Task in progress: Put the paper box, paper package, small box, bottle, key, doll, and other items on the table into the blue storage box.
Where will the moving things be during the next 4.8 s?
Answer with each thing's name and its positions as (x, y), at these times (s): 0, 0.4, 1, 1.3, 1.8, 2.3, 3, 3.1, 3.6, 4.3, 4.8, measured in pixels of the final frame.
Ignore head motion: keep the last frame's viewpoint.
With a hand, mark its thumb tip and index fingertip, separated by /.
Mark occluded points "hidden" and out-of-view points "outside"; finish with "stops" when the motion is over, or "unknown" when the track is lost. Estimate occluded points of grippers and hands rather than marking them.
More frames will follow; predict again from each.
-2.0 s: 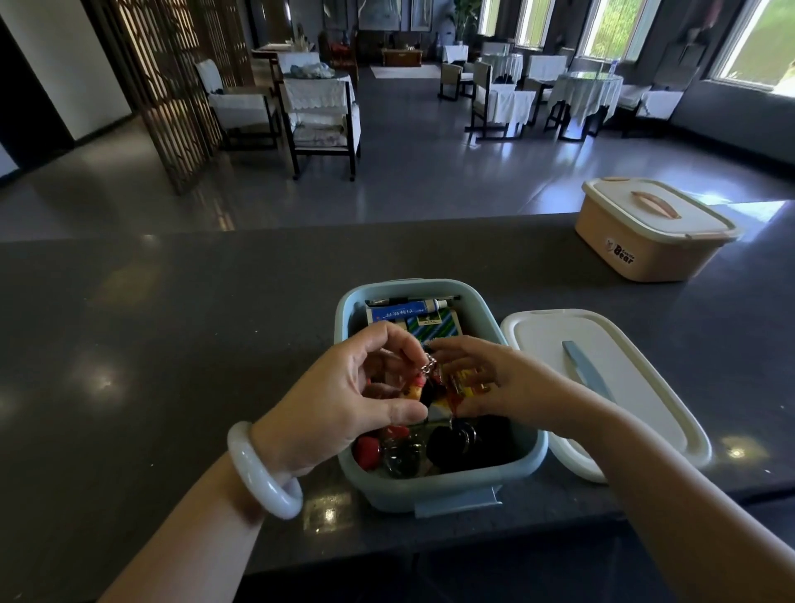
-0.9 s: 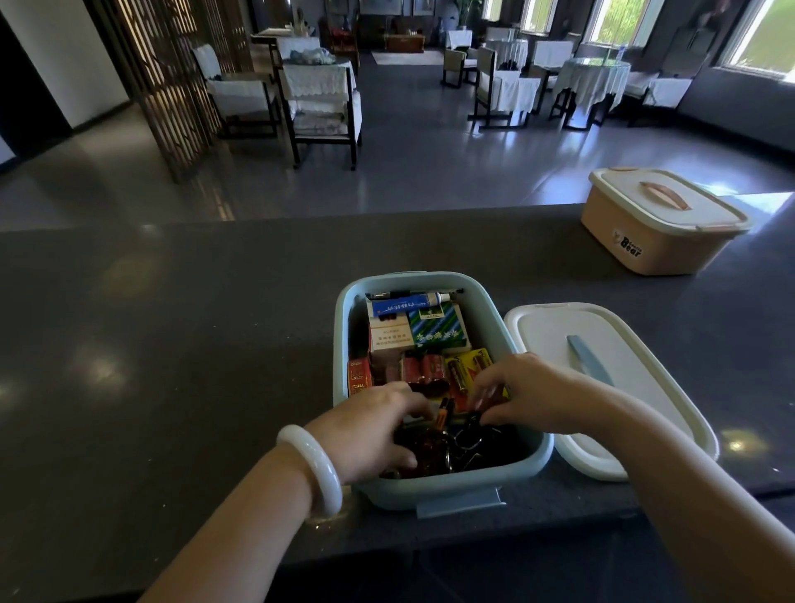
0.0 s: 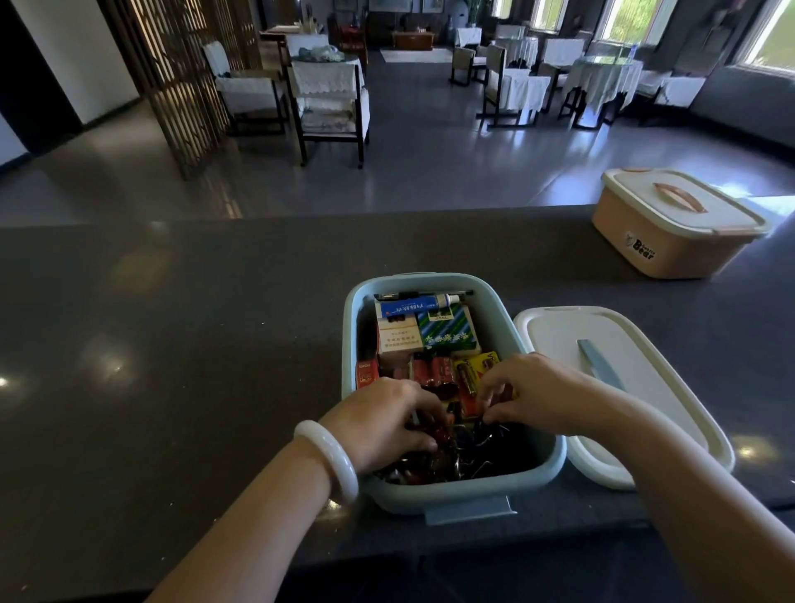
teddy bear keychain with keys and green strap: hidden hidden outside outside outside outside outside outside outside outside (3, 399)
left hand: (436, 442)/(455, 422) (416, 405)/(429, 381) (121, 374)/(110, 339) outside outside outside outside outside outside outside outside
right hand: (475, 416)/(475, 412) (456, 375)/(451, 376) (197, 338)/(193, 314) (17, 373)/(14, 349) outside outside outside outside outside outside outside

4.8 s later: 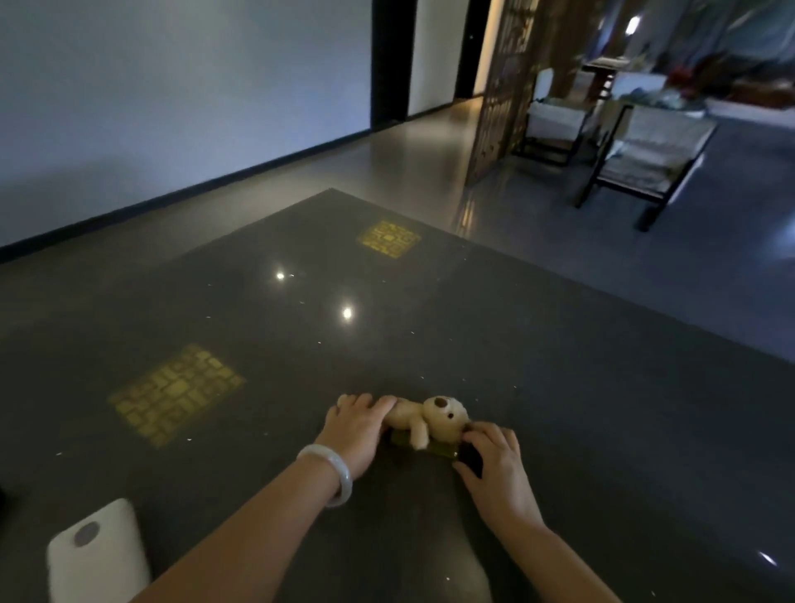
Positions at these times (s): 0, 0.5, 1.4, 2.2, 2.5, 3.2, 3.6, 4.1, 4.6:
teddy bear keychain with keys and green strap: (434, 420) (519, 421) outside outside outside outside outside outside outside
left hand: (383, 424)/(398, 392) (460, 418)/(481, 393) outside outside outside outside outside outside outside
right hand: (451, 466)/(453, 434) (583, 463)/(585, 453) unknown

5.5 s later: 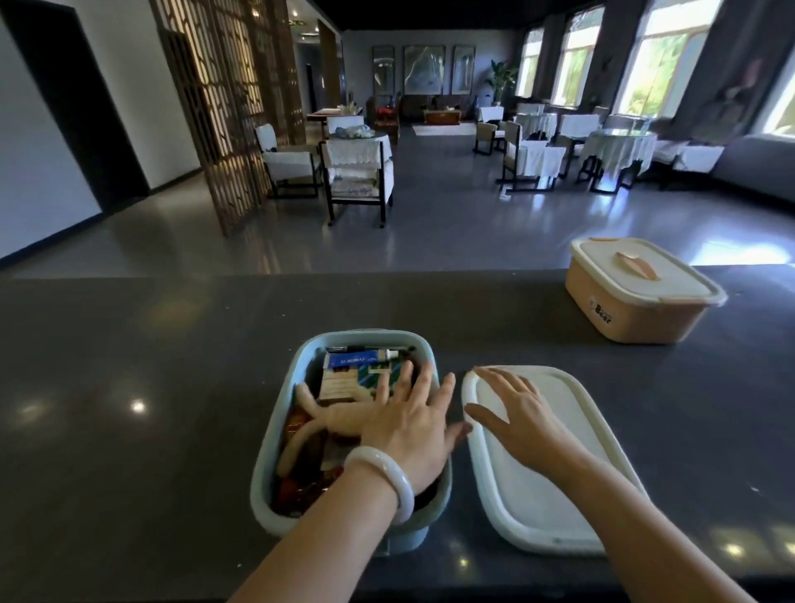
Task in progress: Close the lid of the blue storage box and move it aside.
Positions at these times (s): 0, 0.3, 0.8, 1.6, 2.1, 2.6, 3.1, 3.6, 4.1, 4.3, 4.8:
white lid with blue handle: (550, 454) (550, 454) (548, 450) (502, 357) (356, 406) (355, 418) (350, 418) (342, 423) (341, 423) (340, 424) (361, 417)
left hand: (466, 415)/(454, 366) (552, 444)/(525, 401) (507, 463)/(470, 424) (468, 363)/(428, 325) (307, 406)/(288, 375) (274, 422)/(271, 393) (334, 440)/(347, 400) (337, 446)/(347, 402) (336, 445)/(347, 401) (335, 445)/(347, 401) (361, 391)/(356, 357)
right hand: (467, 405)/(476, 363) (556, 433)/(570, 400) (598, 467)/(629, 453) (568, 360)/(585, 357) (427, 412)/(437, 408) (448, 433)/(439, 413) (427, 436)/(402, 410) (348, 586)/(351, 441) (343, 538)/(355, 437) (346, 535)/(354, 439) (356, 471)/(362, 421)

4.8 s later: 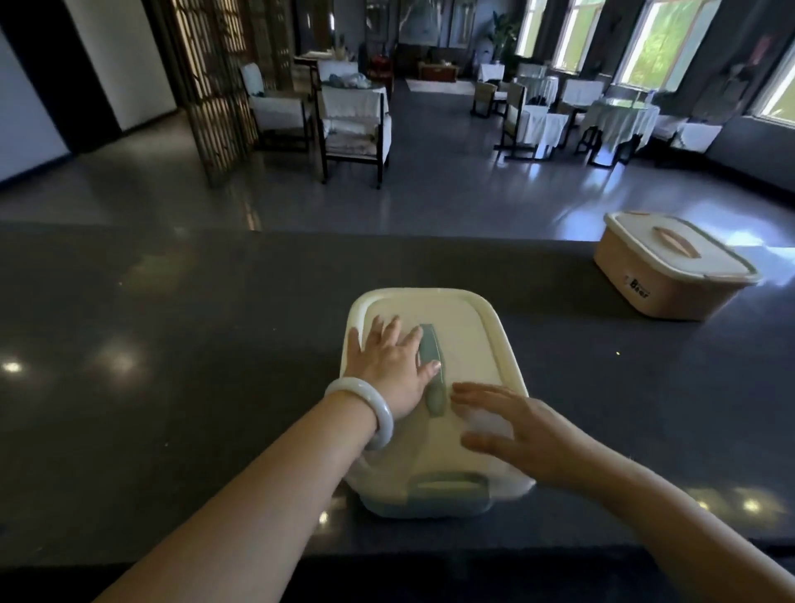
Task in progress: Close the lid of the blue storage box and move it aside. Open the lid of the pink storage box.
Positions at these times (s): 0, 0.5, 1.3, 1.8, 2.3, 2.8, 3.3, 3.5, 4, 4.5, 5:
blue storage box: (431, 507) hidden hidden (452, 464) (480, 422) (473, 365) (457, 312) (451, 296) (446, 287) (453, 276) (453, 276)
white lid with blue handle: (434, 383) (424, 394) (421, 393) (445, 364) (485, 339) (473, 294) (458, 253) (451, 240) (447, 232) stops
left hand: (433, 356)/(420, 321) (439, 344)/(425, 307) (439, 345)/(426, 310) (473, 328)/(458, 299) (420, 333)/(402, 306) (408, 288)/(387, 269) (400, 244)/(385, 230) (397, 233)/(383, 219) (396, 224)/(383, 211) (433, 233)/(418, 217) (601, 245)/(588, 230)
right hand: (460, 438)/(443, 387) (418, 292)/(426, 279) (420, 297)/(417, 293) (517, 301)/(516, 304) (568, 336)/(579, 311) (542, 285)/(550, 267) (522, 244)/(526, 233) (513, 231)/(515, 221) (508, 226)/(511, 216) (531, 252)/(540, 249) (671, 254)/(677, 243)

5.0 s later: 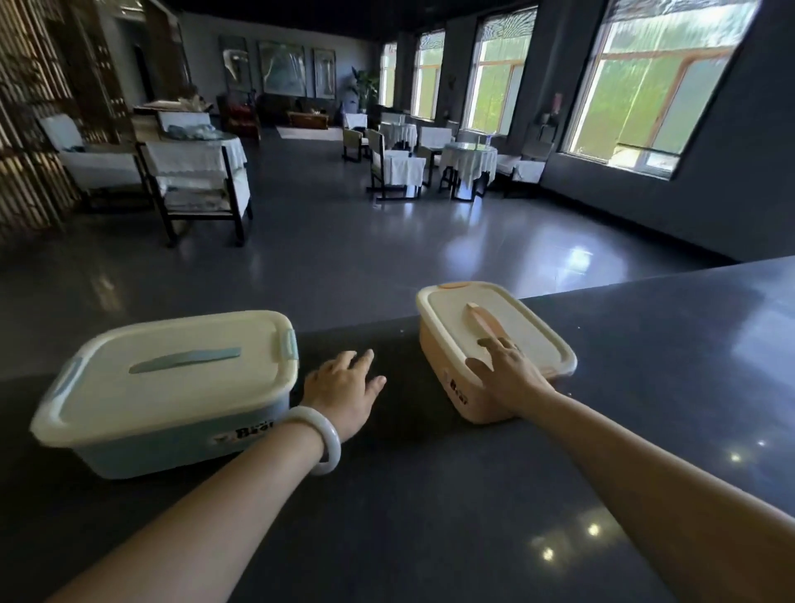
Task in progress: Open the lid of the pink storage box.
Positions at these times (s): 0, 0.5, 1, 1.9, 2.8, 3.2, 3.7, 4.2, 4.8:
peach-pink storage box: (472, 393) (498, 406) (494, 425) outside outside hidden hidden hidden hidden
white lid with peach handle: (492, 328) (490, 331) (484, 342) outside hidden hidden hidden hidden hidden
left hand: (381, 373)/(370, 345) (449, 331)/(417, 317) (444, 347)/(414, 328) outside unknown
right hand: (471, 362)/(479, 341) (527, 323)/(534, 313) (522, 330)/(532, 340) outside outside outside unknown

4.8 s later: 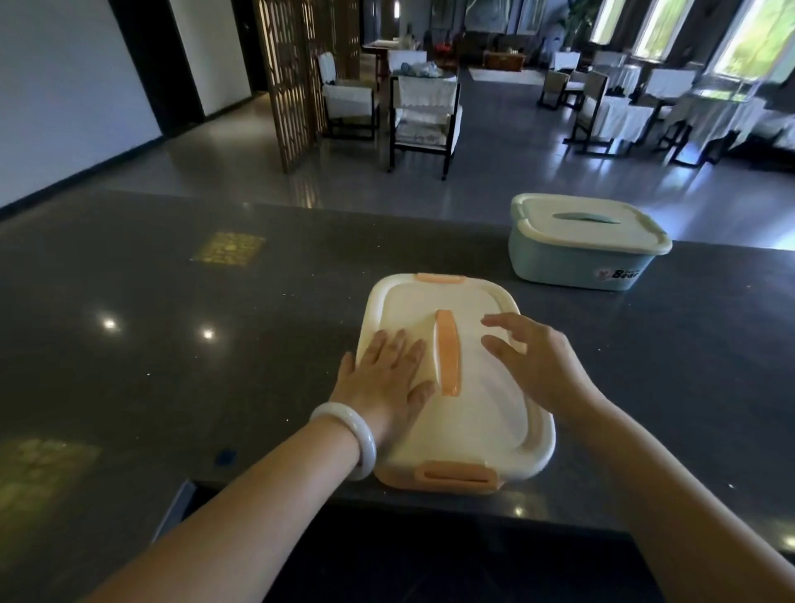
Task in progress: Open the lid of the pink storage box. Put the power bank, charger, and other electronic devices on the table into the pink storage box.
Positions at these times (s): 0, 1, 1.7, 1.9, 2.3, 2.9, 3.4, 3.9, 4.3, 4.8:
white lid with peach handle: (448, 367) (448, 367) (449, 365) (450, 365) (479, 345) (698, 361) (638, 420) (637, 430) (637, 430) hidden
left hand: (430, 378)/(420, 338) (426, 341)/(413, 304) (428, 338)/(414, 301) (389, 338)/(366, 306) (408, 332)/(376, 291) (617, 357)/(576, 307) (585, 418)/(547, 377) (593, 423)/(565, 376) (539, 346)/(516, 301) (202, 517)/(148, 457)
right hand: (484, 335)/(480, 317) (444, 266)/(448, 283) (502, 364)/(520, 334) (505, 364)/(521, 351) (522, 350)/(540, 334) (727, 371)/(731, 354) (669, 426)/(700, 405) (666, 417)/(702, 387) (567, 335)/(571, 279) (255, 455)/(193, 407)

